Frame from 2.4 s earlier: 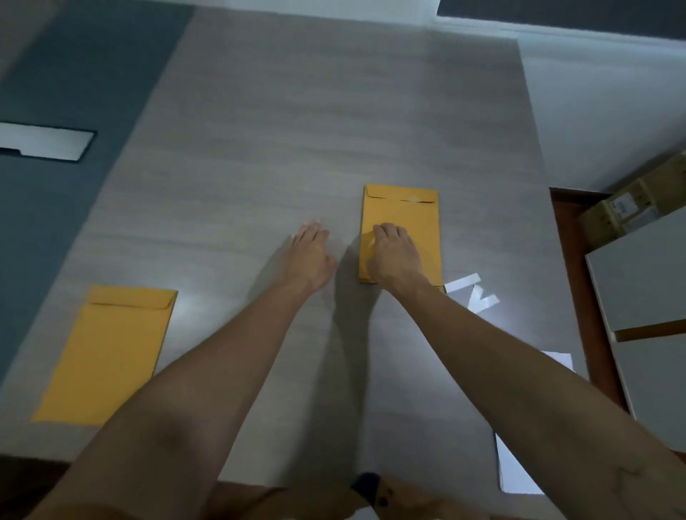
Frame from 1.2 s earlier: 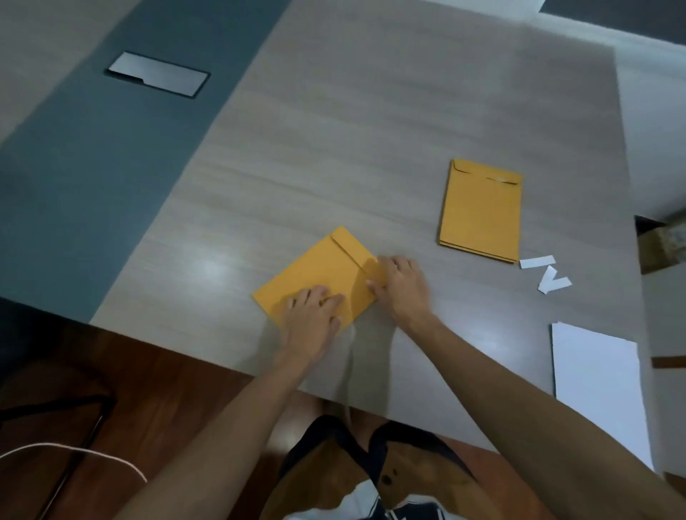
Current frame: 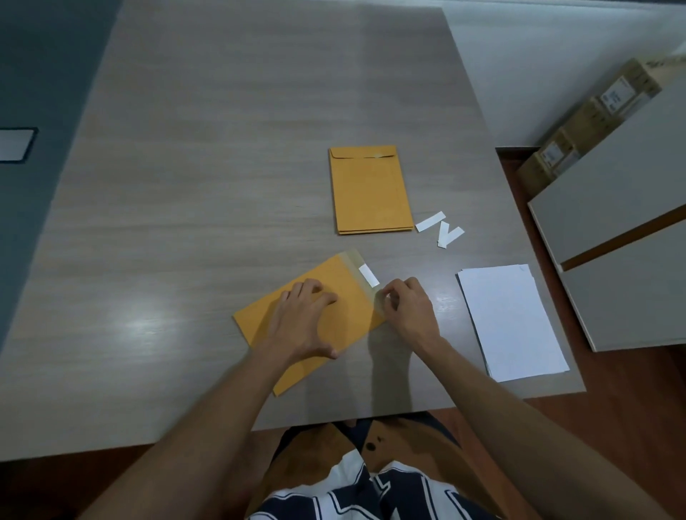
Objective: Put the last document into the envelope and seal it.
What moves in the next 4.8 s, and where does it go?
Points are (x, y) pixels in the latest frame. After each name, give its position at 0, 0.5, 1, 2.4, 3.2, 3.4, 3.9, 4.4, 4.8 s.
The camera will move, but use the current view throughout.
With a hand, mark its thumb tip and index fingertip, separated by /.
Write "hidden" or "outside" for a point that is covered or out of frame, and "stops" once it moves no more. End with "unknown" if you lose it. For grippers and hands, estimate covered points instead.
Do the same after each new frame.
stack of white paper sheets: (511, 321) (511, 321) (540, 325) (543, 327) (544, 326) (543, 327) (534, 324) (462, 267) (484, 253)
left hand: (341, 354)/(335, 296) (395, 312)/(384, 302) (495, 313)/(481, 314) (513, 309)/(493, 300) (518, 304)/(498, 288) (514, 299)/(488, 275) (498, 300)/(486, 292) (427, 265)/(411, 254) (421, 268)/(404, 252)
right hand: (388, 297)/(386, 293) (425, 289)/(425, 281) (526, 318)/(555, 307) (528, 325)/(555, 313) (527, 325)/(553, 313) (528, 326)/(555, 312) (524, 324)/(542, 312) (483, 283)/(489, 283) (496, 263)/(498, 256)

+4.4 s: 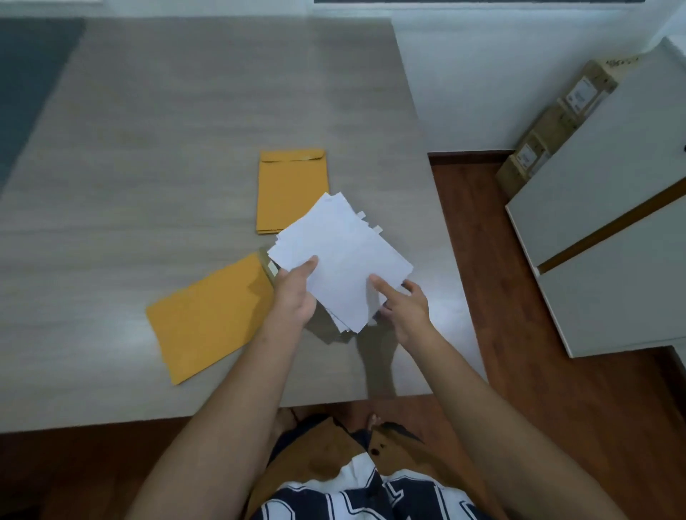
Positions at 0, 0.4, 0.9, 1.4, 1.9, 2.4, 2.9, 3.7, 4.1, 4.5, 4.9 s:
yellow envelope: (212, 316) (212, 316) (212, 316) (212, 316) (212, 316) (224, 313) (225, 318) (225, 318) (223, 314) (223, 314) (228, 314)
stack of white paper sheets: (341, 261) (354, 246) (375, 286) (381, 293) (380, 291) (337, 244) (309, 250) (297, 282) (301, 284) (298, 281) (294, 283)
left hand: (322, 261)/(315, 251) (311, 263)/(298, 248) (345, 300)/(338, 280) (345, 306)/(346, 291) (342, 299)/(341, 283) (257, 279)/(235, 269) (286, 292)/(240, 282) (284, 305)/(244, 279) (266, 339)/(249, 256) (266, 340)/(246, 255) (269, 343)/(253, 255)
right hand: (373, 278)/(392, 279) (383, 258)/(393, 252) (402, 297)/(410, 285) (395, 309)/(415, 300) (394, 304)/(412, 298) (359, 260)/(375, 250) (337, 257)/(352, 257) (302, 294)/(314, 280) (323, 279)/(326, 266) (317, 280)/(319, 266) (309, 281)/(309, 268)

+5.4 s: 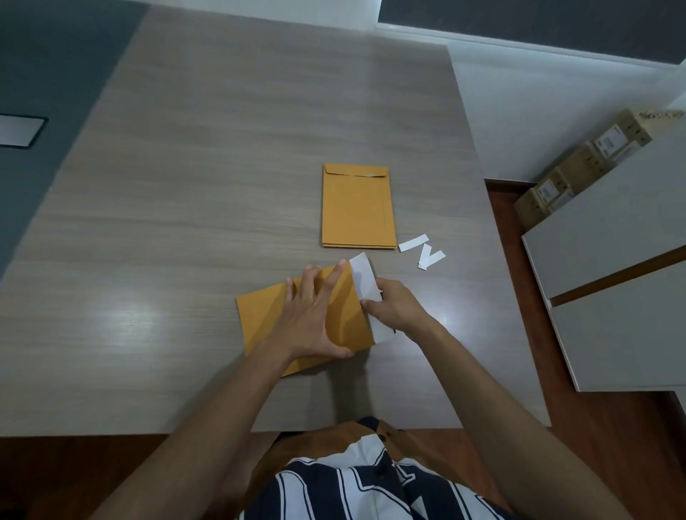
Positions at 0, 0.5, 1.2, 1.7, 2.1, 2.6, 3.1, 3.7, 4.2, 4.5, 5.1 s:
yellow envelope: (303, 318) (310, 317) (281, 324) (275, 323) (275, 325) (275, 325) (273, 325) (298, 328) (338, 328) (332, 330) (328, 332)
white adhesive backing strip: (348, 292) (348, 292) (348, 292) (343, 296) (343, 295) (343, 295) (342, 299) (410, 269) (431, 265) stops
left hand: (356, 353)/(339, 260) (362, 351)/(345, 257) (330, 356)/(318, 284) (329, 355)/(317, 289) (329, 356)/(317, 289) (330, 355)/(317, 289) (329, 355)/(317, 290) (335, 308)/(319, 275) (332, 305)/(318, 274) (327, 312)/(305, 272) (323, 302)/(320, 270)
right hand: (357, 296)/(363, 283) (359, 295)/(351, 300) (357, 297)/(355, 295) (343, 300)/(336, 284) (342, 300)/(339, 285) (342, 300)/(343, 286) (342, 300)/(341, 292) (415, 265)/(414, 264) (371, 277)/(379, 249) (358, 281)/(357, 257) (334, 298)/(332, 276)

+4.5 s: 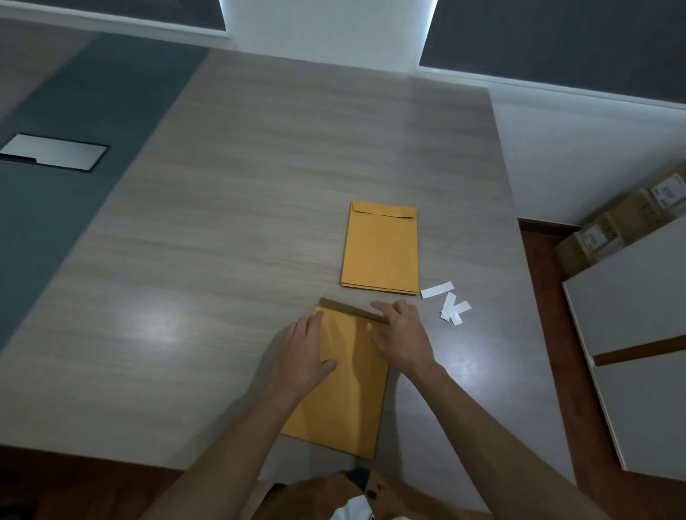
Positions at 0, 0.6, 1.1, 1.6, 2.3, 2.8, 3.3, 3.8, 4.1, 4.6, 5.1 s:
yellow envelope: (341, 378) (338, 381) (340, 381) (338, 379) (340, 379) (346, 381) (358, 342) (381, 258) (383, 247) (373, 269) (355, 348)
left hand: (339, 357)/(320, 312) (335, 345)/(336, 311) (347, 345)/(338, 311) (330, 341)/(333, 310) (332, 342)/(332, 308) (335, 326)/(334, 299) (342, 288)/(344, 279) (364, 212)/(364, 205) (368, 204)/(365, 195) (359, 232)/(356, 215) (341, 301)/(338, 282)
right hand: (374, 327)/(375, 301) (347, 344)/(348, 319) (372, 351)/(378, 327) (369, 346)/(380, 335) (372, 346)/(373, 341) (366, 332)/(373, 315) (380, 300)/(390, 287) (398, 219)/(405, 208) (397, 209)/(404, 200) (387, 230)/(389, 219) (374, 300)/(374, 287)

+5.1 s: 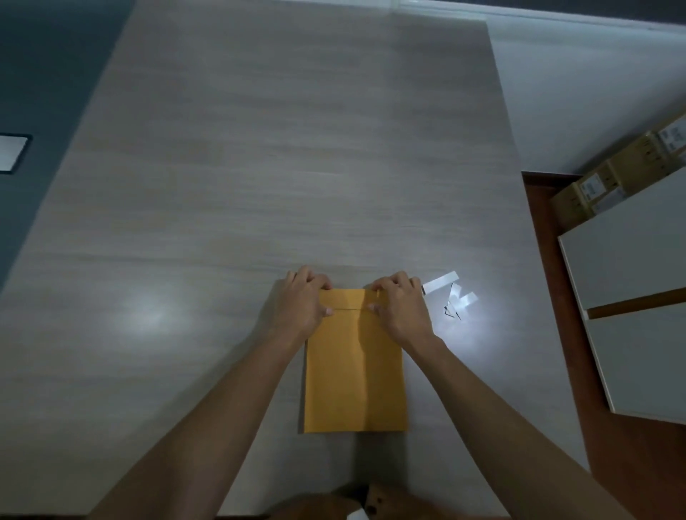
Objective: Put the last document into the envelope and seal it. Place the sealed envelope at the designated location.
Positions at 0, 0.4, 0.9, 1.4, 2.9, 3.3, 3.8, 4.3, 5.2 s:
yellow envelope: (355, 358) (357, 386) (357, 387) (357, 387) (356, 387) (356, 387) (357, 392) (356, 345) (361, 309)
left hand: (335, 307)/(329, 285) (331, 339)/(335, 323) (339, 361)/(336, 334) (337, 343)/(341, 329) (342, 357)/(324, 322) (330, 344)/(319, 341) (328, 323)/(320, 325) (334, 282)/(326, 278) (337, 281)/(334, 266)
right hand: (371, 303)/(370, 286) (381, 333)/(372, 322) (382, 354)/(366, 333) (370, 348)/(364, 329) (376, 347)/(389, 323) (371, 347)/(404, 336) (370, 347)/(396, 337) (392, 289)/(394, 291) (394, 286)/(400, 267)

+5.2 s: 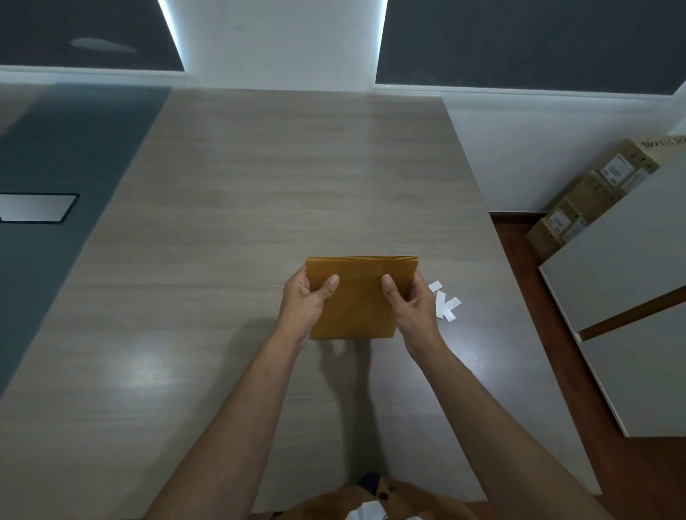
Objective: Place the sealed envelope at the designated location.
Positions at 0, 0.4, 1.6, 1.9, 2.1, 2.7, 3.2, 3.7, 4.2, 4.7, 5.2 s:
yellow envelope: (359, 297) (359, 297) (484, 372) (633, 440) outside outside outside outside outside outside outside
left hand: (338, 275)/(335, 263) (337, 272)/(334, 264) (489, 333)/(469, 313) (637, 404)/(610, 372) outside outside outside outside outside outside outside
right hand: (384, 274)/(388, 263) (383, 274)/(384, 264) (518, 357)/(515, 352) (680, 432)/(669, 424) outside outside outside outside outside outside outside

